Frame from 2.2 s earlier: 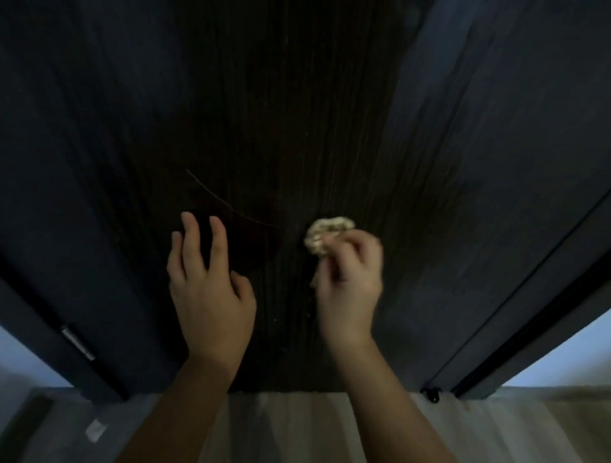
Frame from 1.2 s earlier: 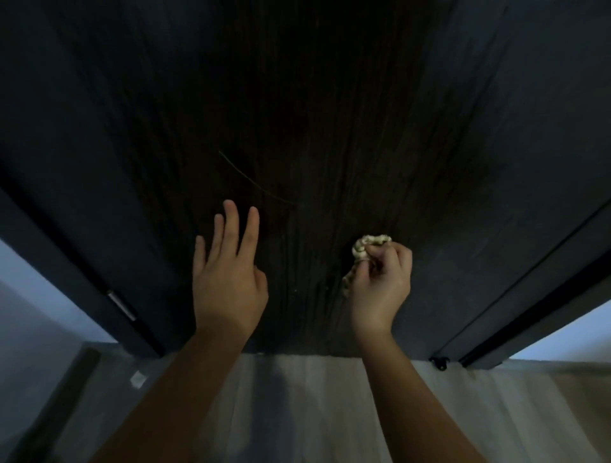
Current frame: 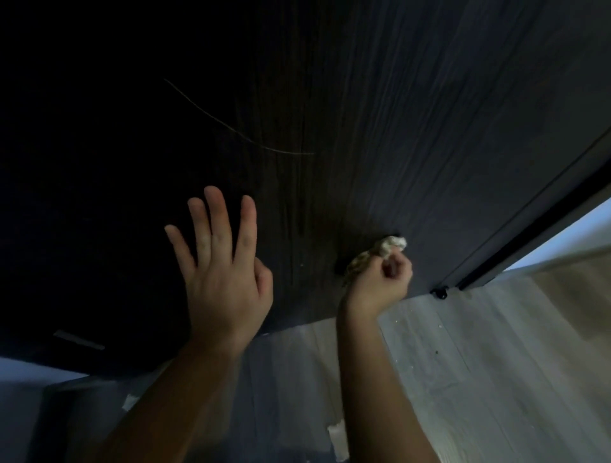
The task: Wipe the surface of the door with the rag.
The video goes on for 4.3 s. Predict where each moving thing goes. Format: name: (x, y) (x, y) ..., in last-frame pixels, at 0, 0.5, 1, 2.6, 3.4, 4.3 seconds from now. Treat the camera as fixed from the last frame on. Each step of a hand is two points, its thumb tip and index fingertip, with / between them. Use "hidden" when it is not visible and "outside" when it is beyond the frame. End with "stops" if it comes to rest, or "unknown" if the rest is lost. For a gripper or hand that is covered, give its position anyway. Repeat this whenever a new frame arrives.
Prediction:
checkered rag: (380, 251) (344, 280) (334, 305) (290, 313) (313, 278) (347, 197)
left hand: (253, 253)/(240, 191) (268, 307)/(283, 249) (262, 318)/(279, 261) (241, 346)/(253, 285) (241, 339)/(255, 285) (229, 287)/(228, 222)
right hand: (379, 256)/(387, 247) (358, 274)/(363, 271) (356, 297)/(348, 299) (301, 311)/(288, 308) (322, 272)/(335, 274) (338, 218)/(345, 197)

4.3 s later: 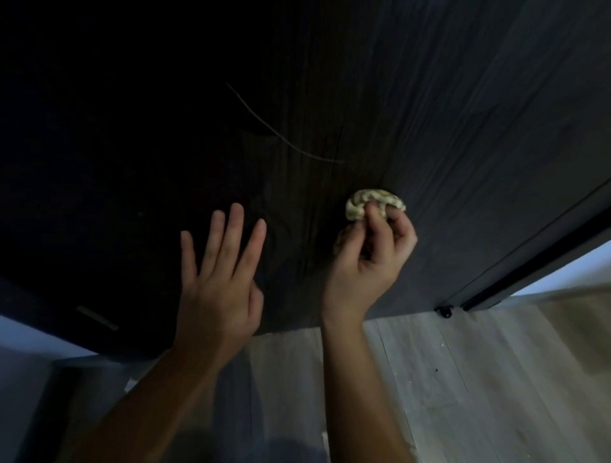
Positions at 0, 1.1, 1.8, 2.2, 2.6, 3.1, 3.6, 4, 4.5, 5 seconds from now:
checkered rag: (368, 205) (383, 167) (322, 164) (277, 153) (279, 106) (287, 114) (254, 99) (190, 58) outside hidden
left hand: (247, 280)/(254, 218) (223, 238)/(222, 164) (214, 243)/(217, 169) (209, 229)/(200, 164) (263, 159)/(273, 104) (274, 165)/(271, 106) (259, 142)/(251, 104) (191, 119)/(180, 74) outside unknown
right hand: (358, 225)/(367, 205) (376, 190)/(384, 165) (328, 192)/(327, 164) (284, 182)/(279, 154) (331, 136)/(283, 99) (370, 114)/(327, 91) (400, 180)/(413, 79) (391, 188)/(409, 81) (349, 199)/(349, 52) unknown

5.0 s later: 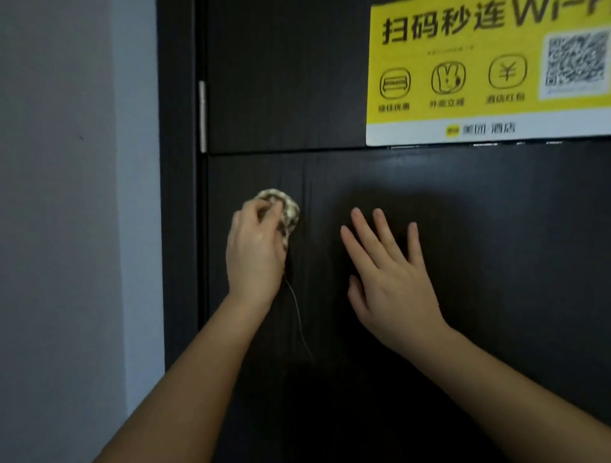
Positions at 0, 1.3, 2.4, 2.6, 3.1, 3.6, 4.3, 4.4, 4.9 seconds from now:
checkered rag: (283, 210) (322, 190) (287, 256) (275, 261) (299, 298) (229, 235) (265, 222) (307, 260) (360, 188)
left hand: (276, 236)/(278, 207) (311, 204)/(321, 183) (282, 279)/(291, 256) (266, 283)/(276, 262) (285, 311)/(299, 295) (223, 262)/(227, 238) (260, 244)/(265, 220) (300, 263)/(305, 238) (258, 256)/(256, 222)
right hand: (350, 276)/(347, 230) (359, 253)/(363, 211) (358, 267)/(361, 226) (358, 270)/(362, 229) (359, 284)/(361, 243) (357, 286)/(361, 244) (359, 290)/(354, 247) (349, 290)/(345, 247) (368, 216)/(354, 186)

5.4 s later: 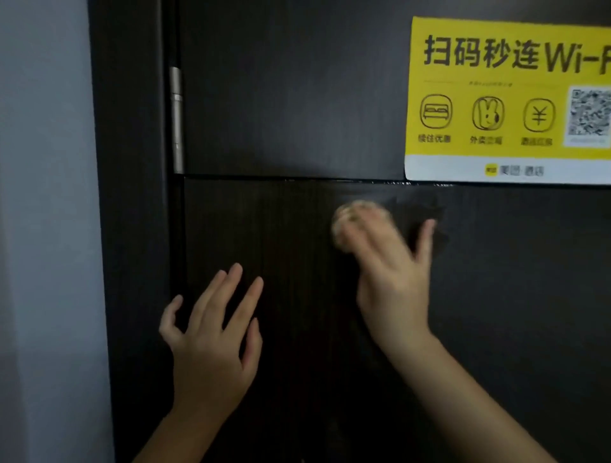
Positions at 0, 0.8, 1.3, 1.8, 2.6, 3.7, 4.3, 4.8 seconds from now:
checkered rag: (353, 221) (349, 359) (325, 394) (247, 420) (319, 457) outside outside outside
left hand: (251, 320)/(253, 276) (262, 445)/(232, 366) outside/(204, 447) outside outside outside outside outside
right hand: (370, 252)/(349, 221) (364, 391)/(334, 368) (329, 437)/(306, 399) (258, 453)/(231, 418) outside/(305, 457) outside outside outside

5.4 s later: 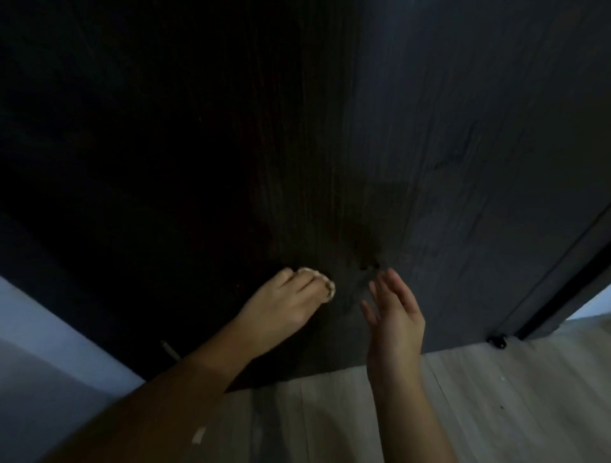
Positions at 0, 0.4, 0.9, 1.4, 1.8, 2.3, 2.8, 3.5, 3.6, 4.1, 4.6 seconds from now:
checkered rag: (318, 284) (328, 286) (314, 319) (249, 297) (218, 297) (187, 335) (105, 260) (245, 319) (249, 335) (260, 335) (258, 347)
left hand: (309, 298)/(329, 279) (318, 299)/(337, 284) (308, 318)/(313, 294) (165, 329)/(131, 288) (158, 339)/(145, 299) (182, 337)/(172, 307) (105, 269)/(84, 251) (242, 324)/(243, 312) (246, 327)/(237, 322) (237, 346)/(221, 322) (234, 366)/(239, 355)
right hand: (380, 286)/(383, 269) (367, 311)/(360, 304) (318, 316)/(318, 302) (250, 299)/(251, 288) (230, 306)/(223, 296) (192, 322)/(189, 310) (242, 314)/(237, 298) (281, 353)/(276, 347) (264, 360)/(256, 363) (263, 331)/(256, 337) (276, 325)/(269, 337)

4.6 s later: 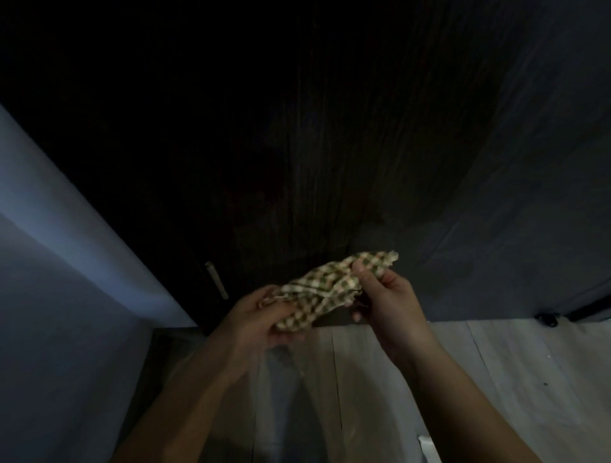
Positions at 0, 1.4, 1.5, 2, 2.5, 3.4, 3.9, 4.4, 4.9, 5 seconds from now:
checkered rag: (327, 286) (328, 257) (330, 241) (324, 297) (332, 288) (330, 307) (313, 244) (322, 275) (329, 278) (359, 289)
left hand: (294, 304)/(300, 293) (287, 264)/(298, 263) (277, 256)/(294, 254) (292, 293)/(297, 294) (308, 294)/(307, 287) (309, 318)/(318, 307) (269, 237)/(268, 233) (291, 287)/(304, 278) (285, 291)/(294, 279) (262, 289)/(264, 272)
right hand: (353, 264)/(342, 276) (363, 256)/(360, 256) (370, 239)/(368, 235) (350, 295)/(345, 295) (389, 294)/(373, 286) (417, 300)/(406, 291) (410, 283)/(407, 275) (355, 290)/(344, 284) (338, 287)/(343, 283) (369, 290)/(378, 290)

